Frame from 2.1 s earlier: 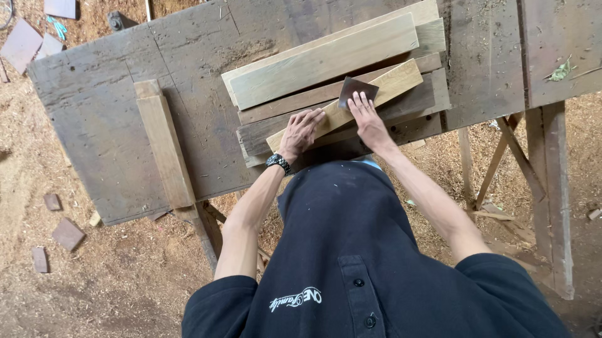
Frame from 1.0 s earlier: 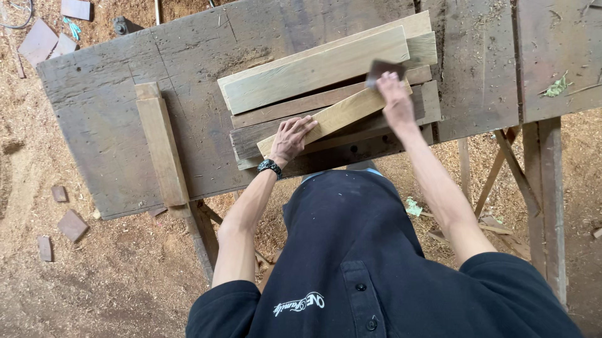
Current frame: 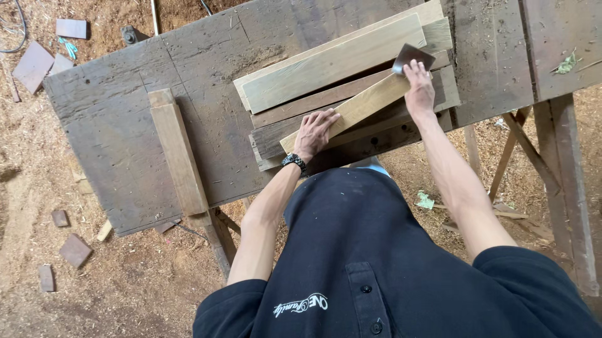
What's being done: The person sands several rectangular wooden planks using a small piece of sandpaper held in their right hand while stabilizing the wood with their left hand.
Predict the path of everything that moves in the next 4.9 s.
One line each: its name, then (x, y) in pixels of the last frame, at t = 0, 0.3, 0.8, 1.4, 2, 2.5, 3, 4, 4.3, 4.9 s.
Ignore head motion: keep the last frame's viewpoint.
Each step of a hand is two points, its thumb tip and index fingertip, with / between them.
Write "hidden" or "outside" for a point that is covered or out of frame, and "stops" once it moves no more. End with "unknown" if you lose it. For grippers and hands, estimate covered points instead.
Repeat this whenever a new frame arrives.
dark brown sandpaper piece: (413, 61) (361, 94) (374, 91) (400, 71) (416, 56) (423, 60) (409, 66) (403, 73) (373, 94) (360, 104)
left hand: (328, 127)/(337, 114) (328, 126)/(339, 112) (332, 119)/(336, 104) (327, 119)/(330, 105) (323, 123)/(325, 108) (328, 121)/(330, 106) stops
right hand: (410, 80)/(401, 64) (374, 109)/(356, 98) (392, 101)/(373, 93) (416, 84)/(396, 76) (419, 77)/(408, 61) (426, 82)/(414, 66) (416, 93)/(403, 73) (392, 88)/(399, 76) (365, 111)/(366, 96) (357, 117)/(362, 110)

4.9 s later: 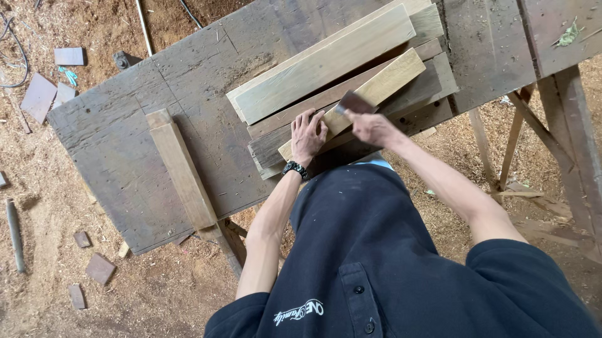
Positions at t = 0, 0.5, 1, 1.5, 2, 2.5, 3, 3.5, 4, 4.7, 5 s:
dark brown sandpaper piece: (355, 106) (346, 112) (350, 104) (360, 97) (366, 96) (351, 111) (341, 104) (348, 95) (359, 90) (365, 75) (364, 74)
narrow yellowish wooden plank: (353, 105) (354, 105) (352, 108) (350, 109) (349, 110) (343, 108) (340, 101) (334, 101) (331, 101) (339, 101) (340, 103)
left hand: (323, 124)/(321, 111) (325, 126)/(322, 111) (322, 126)/(320, 114) (318, 127)/(318, 115) (318, 127)/(318, 116) (313, 126)/(312, 114) (309, 119)/(307, 106) (312, 125)/(306, 104) (312, 133)/(313, 107) (322, 130)/(322, 104) (324, 134)/(323, 109)
right hand: (353, 119)/(357, 111) (349, 127)/(342, 118) (349, 116)/(345, 101) (360, 114)/(358, 97) (360, 116)/(358, 99) (351, 127)/(347, 109) (336, 120)/(332, 109) (337, 110)/(338, 97) (349, 102)/(347, 94) (354, 89)/(349, 78) (355, 90)/(355, 75)

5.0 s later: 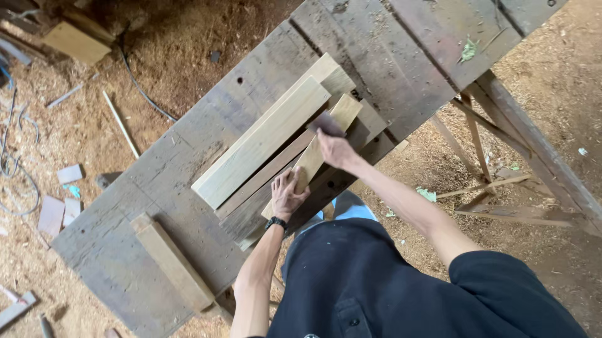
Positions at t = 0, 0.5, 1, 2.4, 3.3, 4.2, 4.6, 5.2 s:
dark brown sandpaper piece: (325, 126) (322, 136) (300, 164) (288, 193) (289, 192) (303, 202) (333, 189) (314, 197)
narrow yellowish wooden plank: (312, 158) (310, 155) (290, 167) (283, 192) (282, 199) (301, 199) (310, 207) (312, 200)
left hand: (307, 189)/(298, 168) (305, 188)/(295, 165) (283, 199)/(274, 174) (273, 225)/(260, 196) (275, 229)/(262, 200) (289, 234)/(279, 203) (299, 240)/(289, 210) (298, 237)/(287, 207)
right hand: (322, 142)/(318, 129) (312, 150)/(314, 135) (289, 176)/(293, 161) (276, 208)/(279, 193) (277, 206)/(278, 191) (298, 218)/(295, 202) (325, 204)/(324, 189) (315, 210)/(308, 202)

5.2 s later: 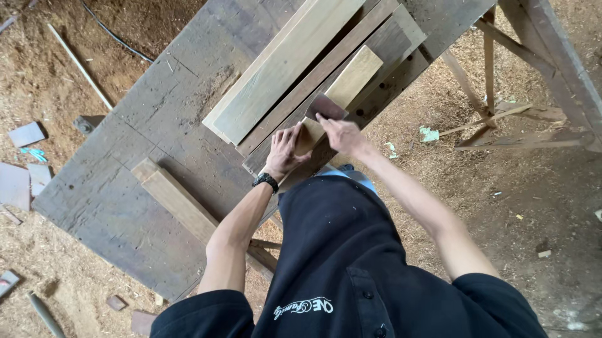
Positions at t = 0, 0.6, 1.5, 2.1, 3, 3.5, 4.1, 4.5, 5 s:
dark brown sandpaper piece: (326, 110) (354, 71) (322, 113) (334, 95) (349, 63) (336, 58) (305, 83) (307, 85) (287, 106)
narrow yellowish wooden plank: (325, 113) (323, 110) (322, 114) (318, 114) (313, 102) (303, 98) (294, 93) (293, 93) (289, 104)
left hand: (310, 155)/(298, 121) (309, 154)/(296, 121) (305, 155)/(293, 122) (305, 153)/(293, 122) (298, 143)/(285, 111) (289, 139)/(275, 106) (287, 138)/(260, 98) (285, 137)/(257, 96) (282, 142)/(257, 101)
right hand: (328, 124)/(320, 116) (347, 89)/(345, 94) (320, 130)/(314, 113) (333, 115)/(327, 99) (339, 87)/(333, 88) (329, 83)/(324, 81) (308, 107)/(299, 102) (302, 108)/(294, 103) (292, 116)/(282, 105)

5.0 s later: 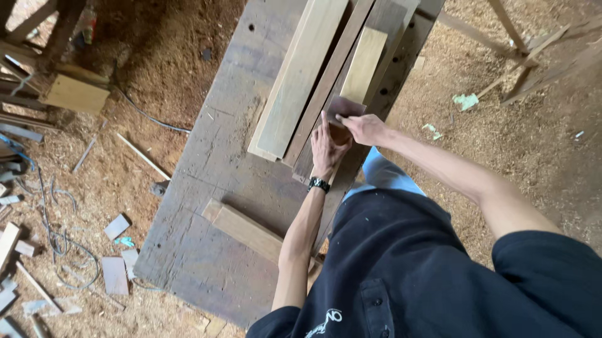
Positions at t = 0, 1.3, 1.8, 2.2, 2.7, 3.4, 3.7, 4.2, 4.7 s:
dark brown sandpaper piece: (344, 111) (345, 122) (359, 103) (351, 104) (363, 77) (349, 109) (367, 75) (350, 72) (341, 86)
left hand: (351, 142)/(321, 112) (343, 152)/(320, 117) (344, 145)/(324, 117) (345, 144)/(325, 115) stops
right hand: (351, 118)/(339, 112) (348, 134)/(341, 125) (352, 118)/(349, 112) (351, 118)/(347, 114) (356, 99)/(352, 87) (351, 122)/(342, 112) (355, 90)/(354, 81) (345, 92)/(341, 81) (341, 100)/(333, 93)

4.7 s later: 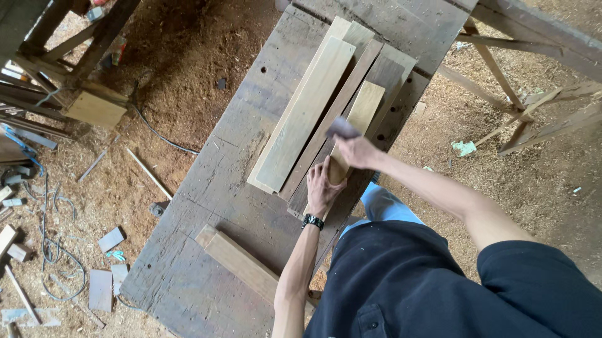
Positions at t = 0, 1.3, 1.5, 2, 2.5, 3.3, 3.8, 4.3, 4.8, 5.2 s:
dark brown sandpaper piece: (342, 131) (343, 133) (352, 134) (346, 153) (347, 144) (339, 159) (340, 152) (338, 153) (331, 171) (337, 156)
narrow yellowish wooden plank: (344, 151) (341, 150) (343, 151) (339, 152) (339, 153) (336, 157) (337, 158) (331, 160) (333, 160) (336, 168)
left hand: (347, 182)/(327, 156) (345, 182)/(323, 154) (345, 182)/(326, 157) (339, 184)/(316, 154) (341, 185)/(316, 157) (340, 186)/(314, 156) (341, 184)/(315, 155) (339, 177)/(345, 155) (328, 187)/(337, 174) (335, 176)/(344, 161)
right hand: (342, 143)/(335, 136) (339, 152)/(337, 149) (352, 148)/(343, 139) (350, 165)/(343, 154) (352, 159)/(341, 149) (342, 170)/(333, 163) (348, 160)/(336, 153) (341, 173)/(337, 166) (331, 199)/(334, 183) (332, 200)/(333, 188)

